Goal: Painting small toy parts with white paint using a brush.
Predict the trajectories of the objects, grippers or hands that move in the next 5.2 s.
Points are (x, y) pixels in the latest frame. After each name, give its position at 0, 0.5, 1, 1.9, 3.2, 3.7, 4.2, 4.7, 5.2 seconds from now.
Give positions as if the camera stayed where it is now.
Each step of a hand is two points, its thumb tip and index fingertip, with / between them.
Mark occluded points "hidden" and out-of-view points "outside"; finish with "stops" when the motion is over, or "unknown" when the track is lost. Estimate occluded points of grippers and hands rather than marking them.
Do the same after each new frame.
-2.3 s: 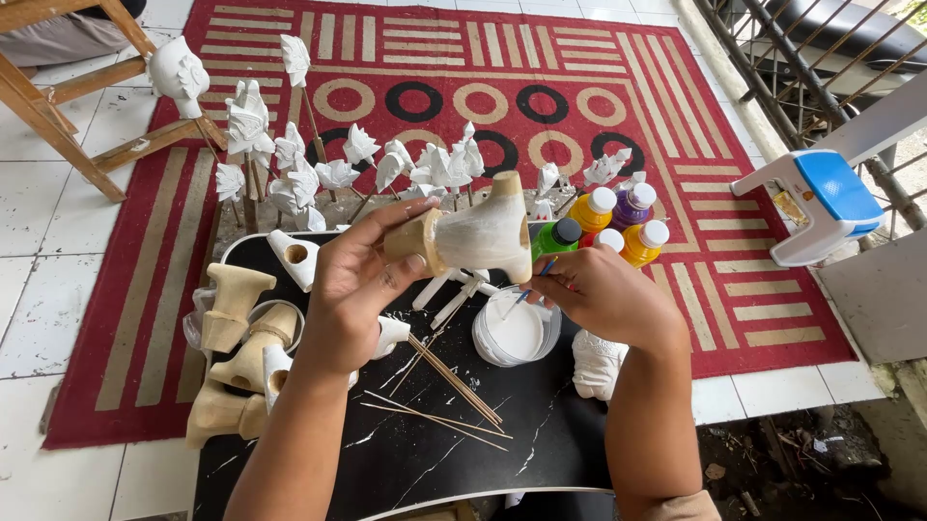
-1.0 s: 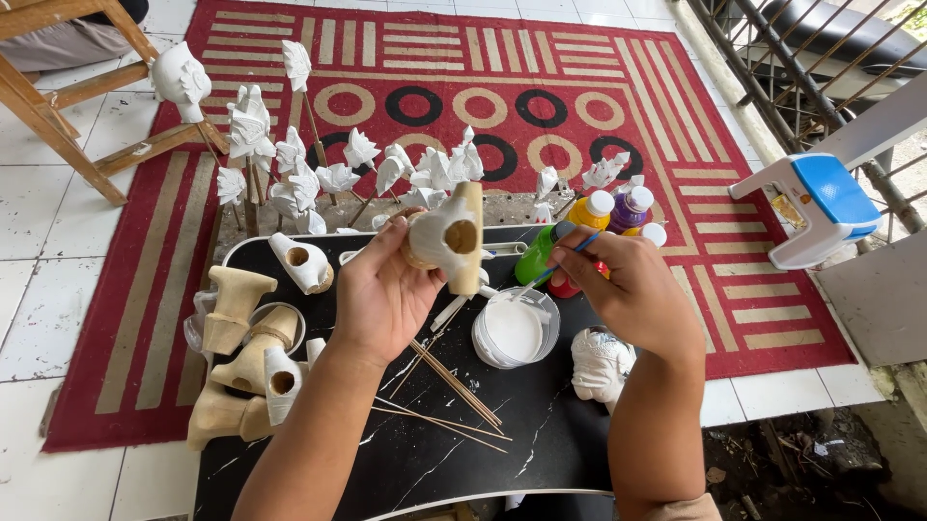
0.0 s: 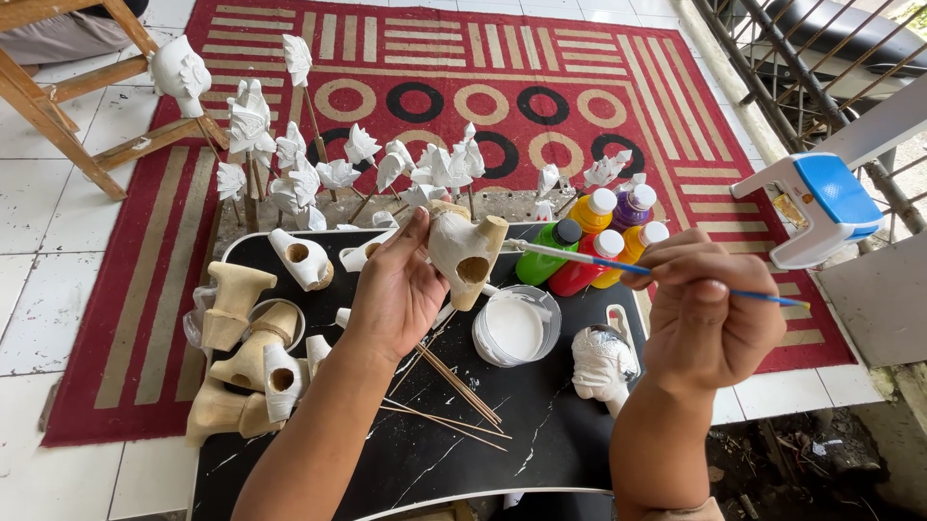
blue-handled paintbrush: (652, 274) (646, 276) (643, 263) (623, 292) (615, 284) (629, 266) (628, 300) (644, 285) (630, 279)
left hand: (414, 215)/(441, 212) (415, 221)/(431, 215) (410, 218)/(427, 212) (407, 220)/(424, 211) (410, 220)/(421, 213) (414, 220)/(429, 216) stops
right hand: (722, 289)/(681, 272) (713, 293)/(684, 276) (709, 277)/(662, 269) (691, 306)/(637, 297) (678, 296)/(632, 285) (698, 279)/(646, 271) (693, 319)/(641, 298) (714, 301)/(659, 287) (699, 293)/(645, 283)

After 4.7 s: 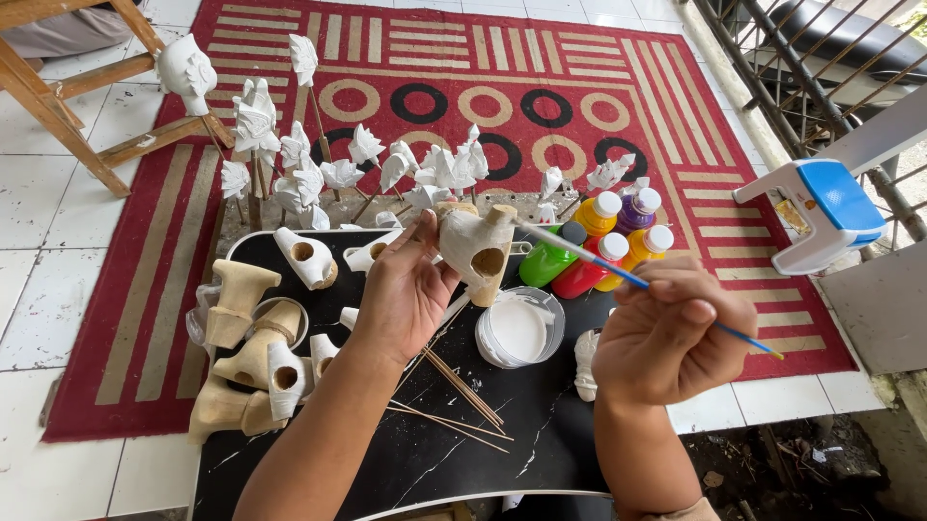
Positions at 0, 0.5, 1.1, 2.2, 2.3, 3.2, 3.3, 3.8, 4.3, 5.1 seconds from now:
partly white-painted wooden puppet torso: (474, 245) (474, 245) (469, 248) (474, 248) (477, 249) (460, 236) (459, 236) (462, 232) (457, 225) (460, 219)
blue-handled paintbrush: (646, 287) (633, 280) (637, 248) (640, 302) (646, 292) (528, 286) (526, 288) (543, 269) (661, 230) (624, 225)
left hand: (420, 223)/(434, 217) (419, 223)/(433, 218) (418, 220)/(437, 217) (420, 221)/(437, 217) (429, 232)/(443, 222) (402, 216)/(419, 206) (404, 218)/(419, 207) (405, 214)/(416, 203) (406, 213)/(411, 194) (410, 208)/(400, 197)
right hand: (716, 303)/(662, 289) (701, 295)/(648, 285) (710, 258)/(662, 255) (714, 323)/(659, 305) (718, 320)/(685, 296) (533, 279)/(546, 305) (526, 279)/(542, 306) (550, 259)/(542, 276) (719, 228)/(698, 225) (669, 218)/(636, 217)

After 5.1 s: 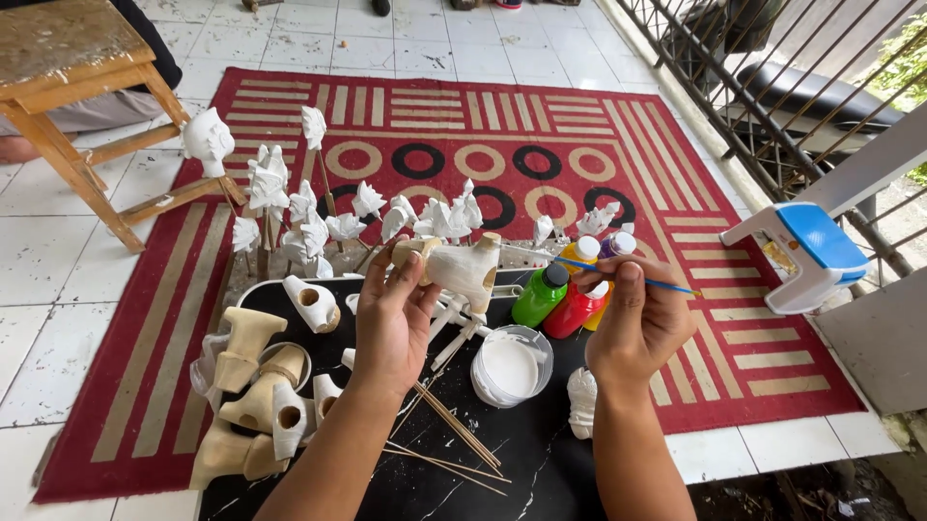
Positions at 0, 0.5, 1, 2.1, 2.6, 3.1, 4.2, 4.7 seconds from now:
blue-handled paintbrush: (598, 269) (595, 269) (574, 281) (585, 279) (581, 286) (560, 301) (582, 285) (576, 281)
left hand: (409, 259)/(400, 249) (410, 258)/(399, 246) (416, 256)/(398, 238) (423, 267)/(393, 240) (414, 265)/(387, 243) (414, 263)/(386, 242) (449, 290)/(401, 266) (461, 291)/(413, 269)
right hand: (636, 262)/(609, 263) (628, 262)/(599, 265) (607, 278)/(578, 282) (614, 275)/(586, 281) (610, 287)/(583, 288) (577, 301)/(556, 303) (613, 282)/(586, 284) (615, 277)/(584, 283)

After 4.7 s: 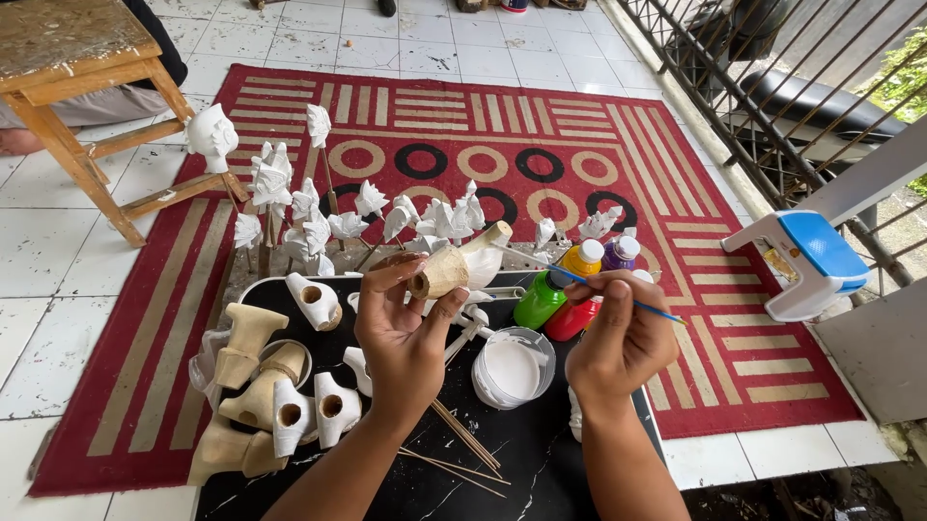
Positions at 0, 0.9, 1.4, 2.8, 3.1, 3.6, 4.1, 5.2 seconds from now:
partly white-painted wooden puppet torso: (463, 263) (464, 263) (468, 263) (473, 266) (478, 272) (479, 276) stops
blue-handled paintbrush: (587, 282) (594, 288) (588, 291) (614, 291) (629, 288) (623, 263) (626, 271) (624, 280)
left hand: (470, 289)/(423, 267) (470, 293)/(423, 269) (471, 293)/(424, 270) (429, 272)/(407, 253) (429, 268)/(415, 249) (423, 271)/(428, 257) (425, 273)/(435, 257) (430, 273)/(442, 253)
right hand: (626, 279)/(595, 285) (622, 288)/(593, 290) (614, 295)/(583, 291) (661, 305)/(628, 296) (689, 300)/(656, 293) (686, 263)/(657, 266) (694, 268)/(662, 273) (687, 278)/(660, 283)

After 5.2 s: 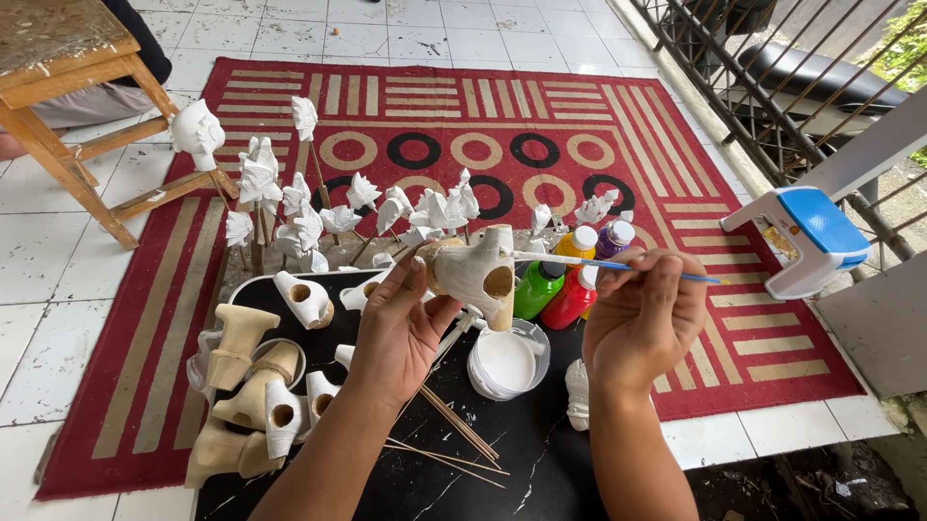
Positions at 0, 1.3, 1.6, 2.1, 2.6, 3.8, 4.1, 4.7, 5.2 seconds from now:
partly white-painted wooden puppet torso: (472, 272) (475, 275) (475, 272) (477, 270) (475, 269) (483, 288) (478, 285) (482, 280) (466, 268)
blue-handled paintbrush: (613, 266) (639, 277) (634, 311) (627, 266) (615, 334) (626, 260) (618, 256) (637, 287) (655, 271)
left hand: (416, 265)/(429, 244) (418, 266)/(440, 257) (417, 269)/(431, 243) (416, 264)/(428, 243) (417, 263)/(428, 243) (427, 271)/(450, 270) (424, 272)/(450, 272) (426, 269)/(450, 270) (414, 264)/(442, 257)
right hand: (678, 262)/(650, 268) (709, 283)/(666, 282) (691, 330)/(660, 316) (689, 263)/(660, 268) (687, 357)/(632, 342) (692, 259)/(661, 261) (684, 255)/(651, 257) (715, 298)/(671, 296) (737, 275)/(694, 279)

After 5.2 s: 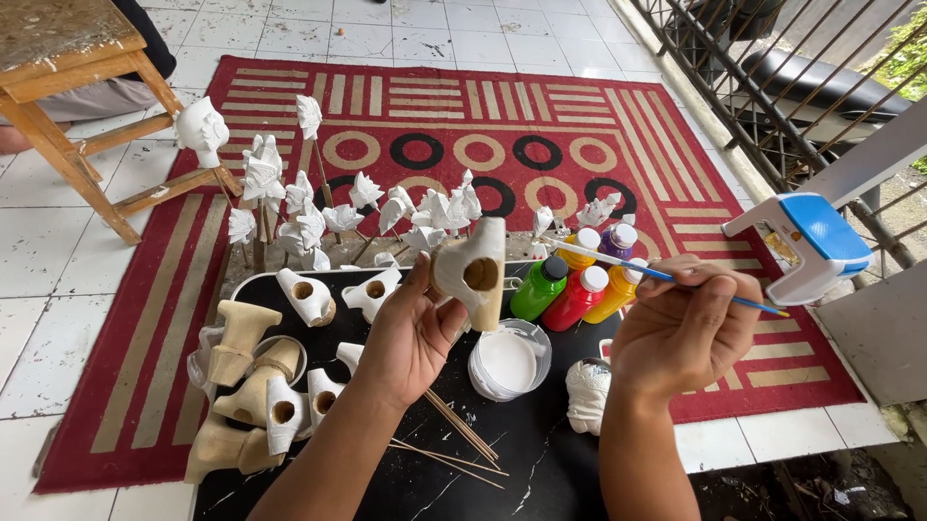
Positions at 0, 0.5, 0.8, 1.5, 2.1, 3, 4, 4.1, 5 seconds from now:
partly white-painted wooden puppet torso: (469, 269) (435, 249) (428, 268) (428, 279) (444, 275) (448, 260) stops
blue-handled paintbrush: (658, 275) (538, 316) (518, 323) (569, 302) (633, 311) (596, 297) (613, 307) (598, 319) (581, 360)
left hand: (419, 265)/(446, 258) (387, 265)/(409, 250) (388, 272)/(416, 242) (393, 292)/(421, 258) (399, 270)/(432, 247) (399, 260)/(419, 256) (401, 262)/(427, 245) (400, 262)/(427, 248) (401, 261)/(425, 240)
right hand: (739, 280)/(696, 283) (537, 306)/(537, 324) (517, 319)/(531, 337) (588, 291)/(570, 301) (707, 324)/(669, 305) (662, 294)/(629, 290) (675, 312)/(641, 302) (662, 331)/(626, 317) (623, 378)/(599, 359)

